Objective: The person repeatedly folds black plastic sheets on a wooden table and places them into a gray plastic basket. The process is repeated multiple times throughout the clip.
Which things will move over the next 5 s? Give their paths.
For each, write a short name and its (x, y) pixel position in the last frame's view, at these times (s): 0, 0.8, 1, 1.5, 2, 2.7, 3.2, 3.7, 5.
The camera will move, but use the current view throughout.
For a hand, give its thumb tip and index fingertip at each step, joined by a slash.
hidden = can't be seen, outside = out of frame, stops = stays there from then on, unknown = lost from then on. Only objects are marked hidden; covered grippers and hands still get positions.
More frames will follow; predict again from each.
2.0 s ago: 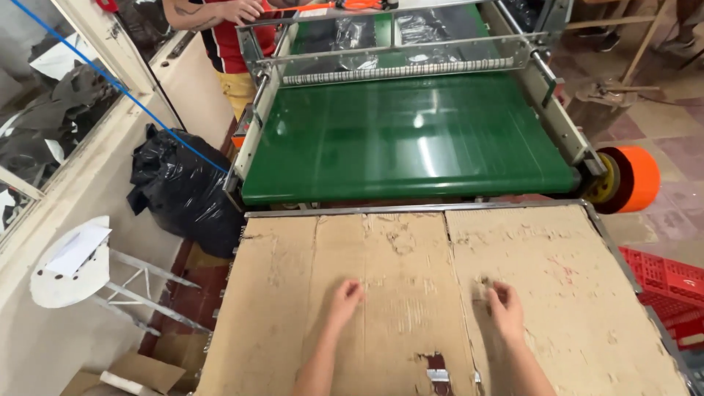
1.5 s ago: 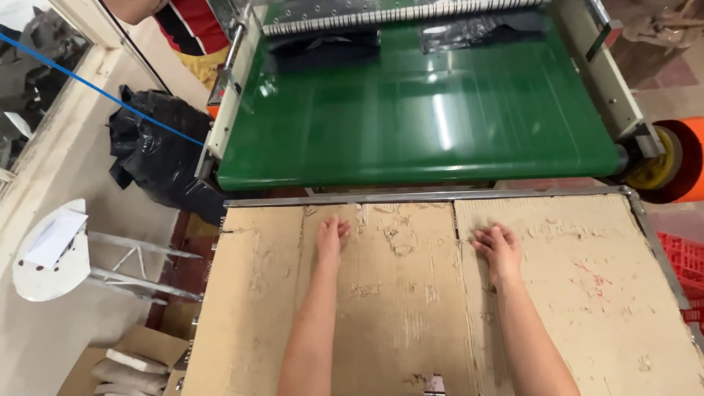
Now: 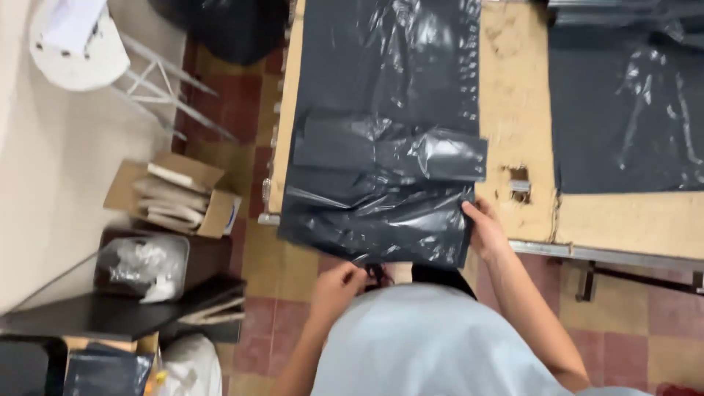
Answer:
black plastic sheet: (385, 116) (378, 139) (393, 121) (406, 93) (404, 125) (392, 116) (388, 114) (383, 112) (437, 86)
left hand: (366, 272)/(363, 278) (353, 264)/(354, 264) (384, 189)/(383, 188) (409, 191)/(381, 175) (435, 272)/(417, 215) (379, 233)/(385, 225) (301, 223)/(281, 223) (289, 223)/(294, 217) (342, 62)/(323, 59)
right hand: (463, 202)/(467, 195) (462, 221)/(470, 208) (458, 220)/(468, 206) (450, 223)/(455, 207) (483, 206)/(466, 203) (455, 211)/(457, 204) (455, 219)/(453, 223) (445, 218)/(473, 185) (497, 38)/(519, 11)

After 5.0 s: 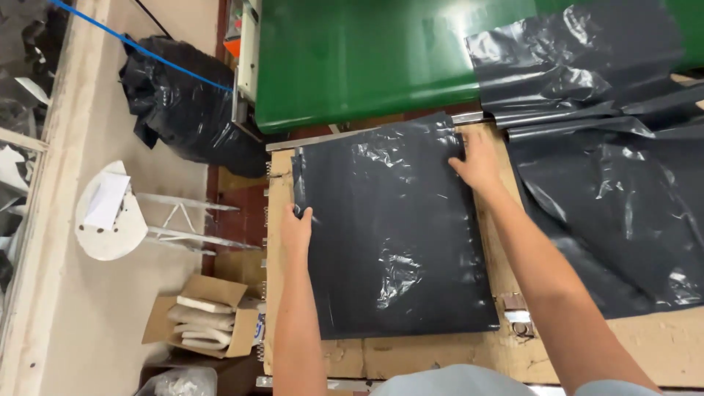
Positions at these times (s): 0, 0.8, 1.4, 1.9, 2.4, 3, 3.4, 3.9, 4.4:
black plastic sheet: (394, 231) (383, 266) (380, 277) (383, 272) (397, 287) (372, 307) stops
black plastic sheet: (605, 160) (605, 160) (605, 160) (605, 160) (605, 160) (605, 160) (612, 167) (632, 170) (665, 191)
left hand: (311, 207)/(295, 205) (287, 231)/(322, 231) (393, 261)/(385, 234) (333, 341)/(330, 321) (329, 268)/(358, 294) (404, 264)/(392, 252) (613, 207)/(583, 174) (584, 325)/(592, 289) (560, 313)/(561, 291)
right hand: (451, 161)/(465, 134) (452, 271)/(445, 264) (350, 267)/(357, 234) (388, 300)/(388, 271) (428, 336)/(422, 337) (676, 279)/(682, 273) outside outside outside

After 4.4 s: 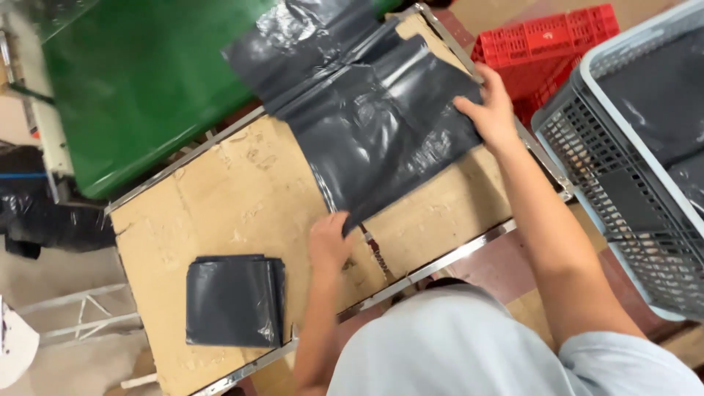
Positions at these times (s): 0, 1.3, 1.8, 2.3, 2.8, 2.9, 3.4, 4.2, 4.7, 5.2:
black plastic sheet: (368, 110) (367, 166) (374, 176) (376, 211) (376, 207) (381, 211) (407, 202) (356, 229) (229, 290) (234, 288)
left hand: (352, 230)/(347, 214) (292, 186)/(291, 195) (346, 161)/(334, 160) (272, 209)/(300, 203) (348, 279)/(345, 274) (369, 288)/(361, 291) (335, 179)/(361, 197) (286, 282)/(285, 269) (183, 300)/(178, 302) (209, 282)/(191, 284)
right hand: (455, 99)/(476, 65) (387, 82)/(390, 77) (375, 89)/(368, 75) (446, 198)/(440, 198) (385, 261)/(363, 240) (383, 280)/(360, 252) (434, 221)/(434, 229) (379, 225)/(376, 200) (263, 296)/(264, 286) (252, 303)/(262, 276)

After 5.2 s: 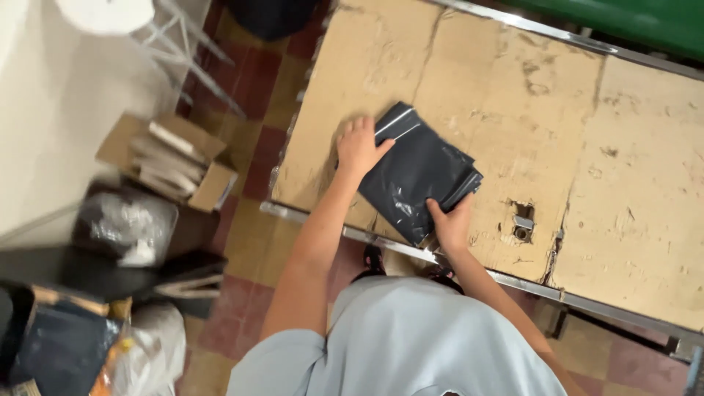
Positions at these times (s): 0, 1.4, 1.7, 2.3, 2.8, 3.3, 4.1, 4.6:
black plastic sheet: (416, 176) outside outside outside hidden hidden hidden hidden
black plastic sheet: (418, 171) outside outside outside hidden hidden hidden hidden
black plastic sheet: hidden hidden outside outside outside outside outside (653, 94)
left hand: (392, 143)/(371, 127) (656, 295)/(641, 289) (651, 293)/(632, 286) (550, 255)/(542, 248) (437, 196)/(433, 192) (443, 74)/(439, 72) outside/(424, 5) (388, 111)/(378, 104)
right hand: (428, 200)/(456, 187) outside outside outside (578, 194)/(583, 187) (623, 137)/(623, 137) (675, 41)/(627, 57) (604, 216)/(605, 218)

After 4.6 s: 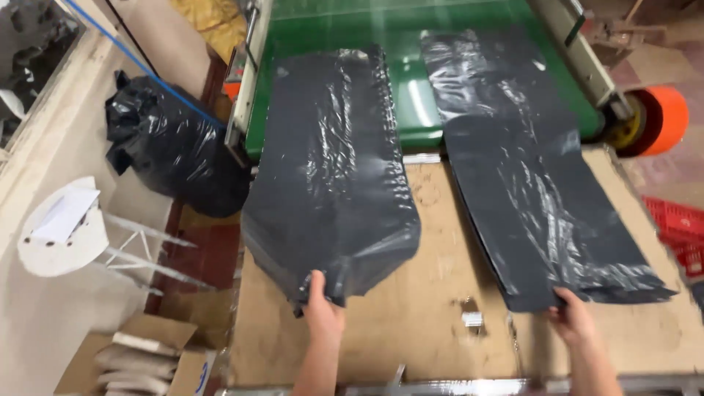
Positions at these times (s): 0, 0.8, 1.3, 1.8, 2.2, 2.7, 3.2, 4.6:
black plastic sheet: (330, 176) (328, 232) (332, 235) (346, 263) (349, 263) (349, 267) (355, 311) (366, 314)
black plastic sheet: (528, 176) (552, 224) stops
left hand: (318, 272)/(311, 266) (307, 220)/(290, 197) (274, 304)/(262, 313) (325, 310)/(315, 299) (358, 277)/(351, 260) (291, 247)/(318, 248) (265, 271)/(270, 270) (305, 297)/(315, 314)
right hand: (553, 285)/(556, 286) (403, 244)/(411, 238) (409, 283)/(417, 274) (412, 317)/(409, 297) (385, 208)/(384, 186) (386, 216)/(392, 211) (423, 334)/(417, 328) (400, 356)/(393, 354)

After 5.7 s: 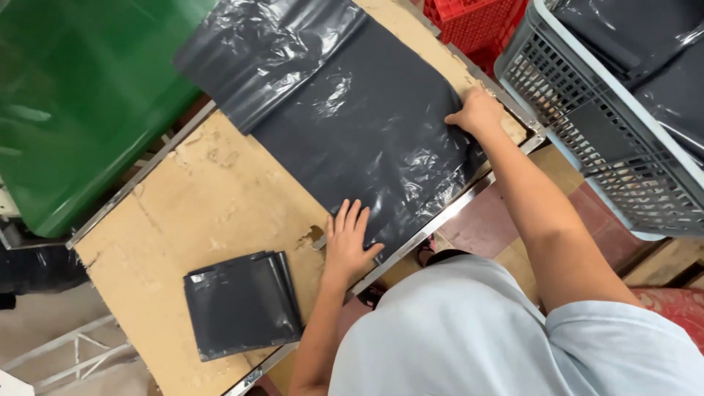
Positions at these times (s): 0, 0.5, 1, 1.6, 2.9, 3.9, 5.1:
black plastic sheet: (347, 110) (326, 99) (372, 195) (342, 133) (358, 167) (370, 164) (418, 134)
left hand: (382, 244)/(367, 210) (347, 229)/(347, 202) (293, 357)/(294, 358) (251, 145)/(244, 151) (281, 167)/(270, 154) (325, 251)/(310, 244) (358, 147)/(342, 144)
right hand: (444, 123)/(468, 105) (410, 69)/(409, 41) (580, 183)/(563, 169) (340, 38)/(346, 25) (392, 118)/(386, 113) (447, 162)/(437, 161) (429, 150)/(442, 154)

